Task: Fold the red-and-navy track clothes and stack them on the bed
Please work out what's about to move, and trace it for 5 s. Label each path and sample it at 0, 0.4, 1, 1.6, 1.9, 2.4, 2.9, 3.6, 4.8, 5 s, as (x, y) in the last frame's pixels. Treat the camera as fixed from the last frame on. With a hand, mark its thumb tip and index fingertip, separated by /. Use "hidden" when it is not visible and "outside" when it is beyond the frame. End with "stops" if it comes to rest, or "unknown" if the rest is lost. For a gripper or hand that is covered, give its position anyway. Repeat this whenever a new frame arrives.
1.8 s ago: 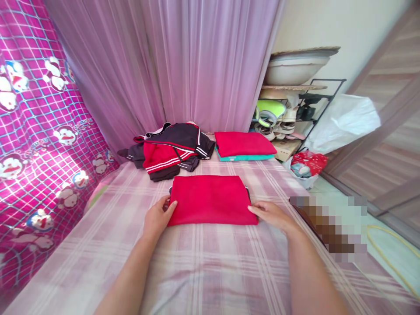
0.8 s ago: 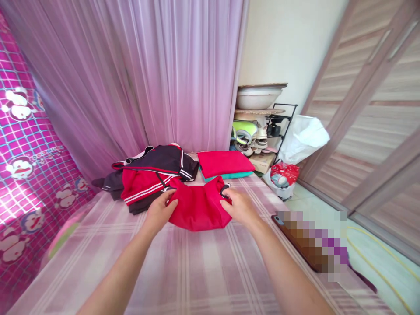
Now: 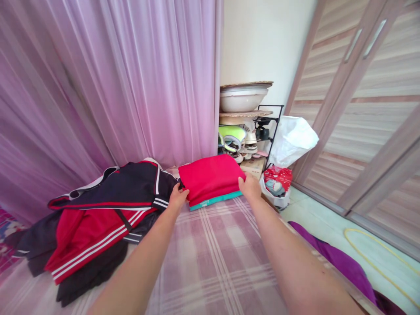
red and navy track jacket with white collar: (108, 208) (108, 208) (108, 208) (108, 208) (108, 208) (108, 208) (108, 208) (108, 208) (119, 209) (113, 211)
left hand: (191, 187)/(181, 182) (193, 183)/(183, 171) (197, 189)/(189, 174) (200, 201)/(198, 188) (178, 242)/(179, 225) (164, 251)/(166, 234) (161, 248)/(164, 235) (147, 254)/(152, 243) (74, 274)/(80, 265) (107, 283)/(116, 274)
right hand: (241, 177)/(245, 173) (244, 170)/(246, 170) (228, 176)/(231, 167) (214, 179)/(215, 171) (211, 193)/(210, 182) (204, 192)/(202, 183) (210, 236)/(210, 226) (213, 235)/(213, 229) (210, 235)/(208, 231) (210, 235)/(208, 231)

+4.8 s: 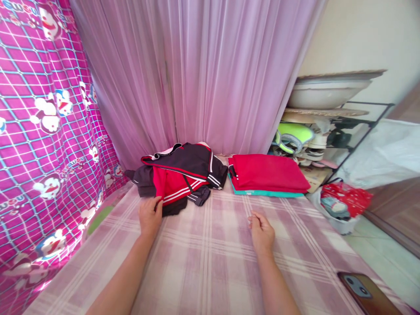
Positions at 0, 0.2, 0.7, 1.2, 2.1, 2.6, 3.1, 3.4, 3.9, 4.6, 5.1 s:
red and navy track jacket with white collar: (184, 171) (184, 171) (185, 185) (186, 182) (197, 198) (200, 201) (196, 198) (201, 203) (211, 187) (233, 215) (168, 121)
left hand: (160, 200)/(161, 198) (180, 212)/(183, 210) (201, 229)/(205, 227) (152, 201)/(153, 198) (205, 242)/(210, 240) (175, 195)/(178, 190) (162, 189)/(165, 187) (154, 207)/(163, 198) (147, 189)/(142, 190) (153, 200)/(165, 194) unknown
right hand: (253, 214)/(249, 212) (252, 214)/(249, 212) (254, 214)/(249, 212) (253, 215)/(248, 211) (253, 213)/(250, 211) (230, 221)/(235, 241) (221, 226)/(218, 229) (241, 209)/(236, 208) (268, 151)/(261, 148) (262, 132)/(262, 134) outside/(248, 14)

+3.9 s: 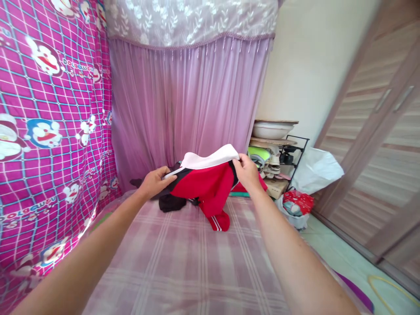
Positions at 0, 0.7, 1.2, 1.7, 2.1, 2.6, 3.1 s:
red and navy track jacket with white collar: (207, 184) (219, 201) (183, 143) (195, 209) (197, 217) stops
left hand: (176, 178)/(170, 181) (180, 183)/(181, 185) (157, 118)/(156, 117) (235, 213)/(234, 217) (206, 203)/(207, 201) (168, 202)/(166, 201) (210, 243)/(206, 231)
right hand: (233, 159)/(231, 158) (232, 151)/(233, 153) (234, 96)/(223, 103) (257, 188)/(257, 189) (240, 196)/(237, 196) (233, 197)/(233, 200) (253, 209)/(247, 198)

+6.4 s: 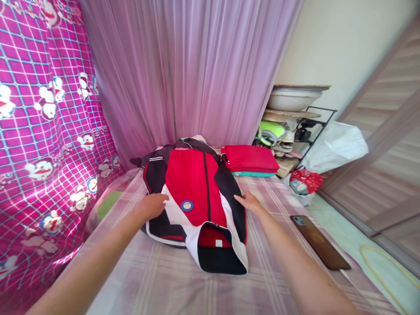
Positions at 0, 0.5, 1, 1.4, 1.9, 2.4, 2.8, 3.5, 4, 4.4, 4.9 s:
red and navy track jacket with white collar: (197, 194) (199, 192) (200, 192) (199, 194) (205, 200) (206, 198) (213, 191) (212, 190) (212, 189) (216, 190) (216, 188)
left hand: (168, 205)/(172, 198) (176, 210)/(176, 200) (176, 210)/(177, 200) (177, 210)/(176, 200) (208, 223)/(204, 225) (208, 222)/(204, 227) (186, 182)/(188, 180) (172, 180)/(173, 182) (174, 194)/(173, 192) (172, 195)/(173, 192) (166, 177)/(164, 180)
right hand: (234, 195)/(235, 192) (267, 204)/(270, 200) (237, 205)/(236, 197) (212, 235)/(202, 233) (257, 205)/(252, 203) (249, 222)/(248, 210) (275, 198)/(273, 186) (251, 208)/(248, 213) (225, 213)/(214, 209) (233, 167)/(232, 165) (258, 192)/(255, 188)

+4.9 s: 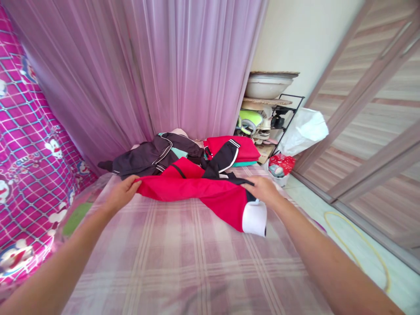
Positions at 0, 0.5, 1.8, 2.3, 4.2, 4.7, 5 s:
red and navy track jacket with white collar: (200, 186) (201, 191) (183, 200) (182, 199) (188, 199) (185, 194) (183, 192)
left hand: (141, 182)/(141, 185) (122, 174)/(123, 169) (118, 260)/(130, 246) (196, 226)/(193, 216) (177, 210)/(179, 204) (174, 209)/(173, 203) (178, 211)/(178, 204)

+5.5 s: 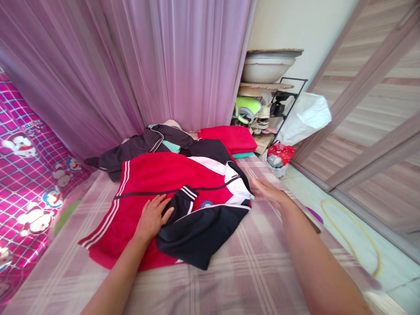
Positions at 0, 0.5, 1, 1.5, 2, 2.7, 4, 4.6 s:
red and navy track jacket with white collar: (174, 192) (177, 194) (178, 196) (183, 198) (185, 201) (183, 201) (191, 204) (192, 204)
left hand: (172, 208)/(171, 199) (171, 209)/(171, 201) (175, 216)/(174, 202) (129, 248)/(130, 252) (175, 250)/(170, 256) (110, 225)/(103, 229) (107, 206)/(114, 208) (116, 189)/(121, 192)
right hand: (249, 179)/(244, 182) (253, 185)/(248, 188) (235, 204)/(231, 198) (228, 232)/(238, 239) unknown

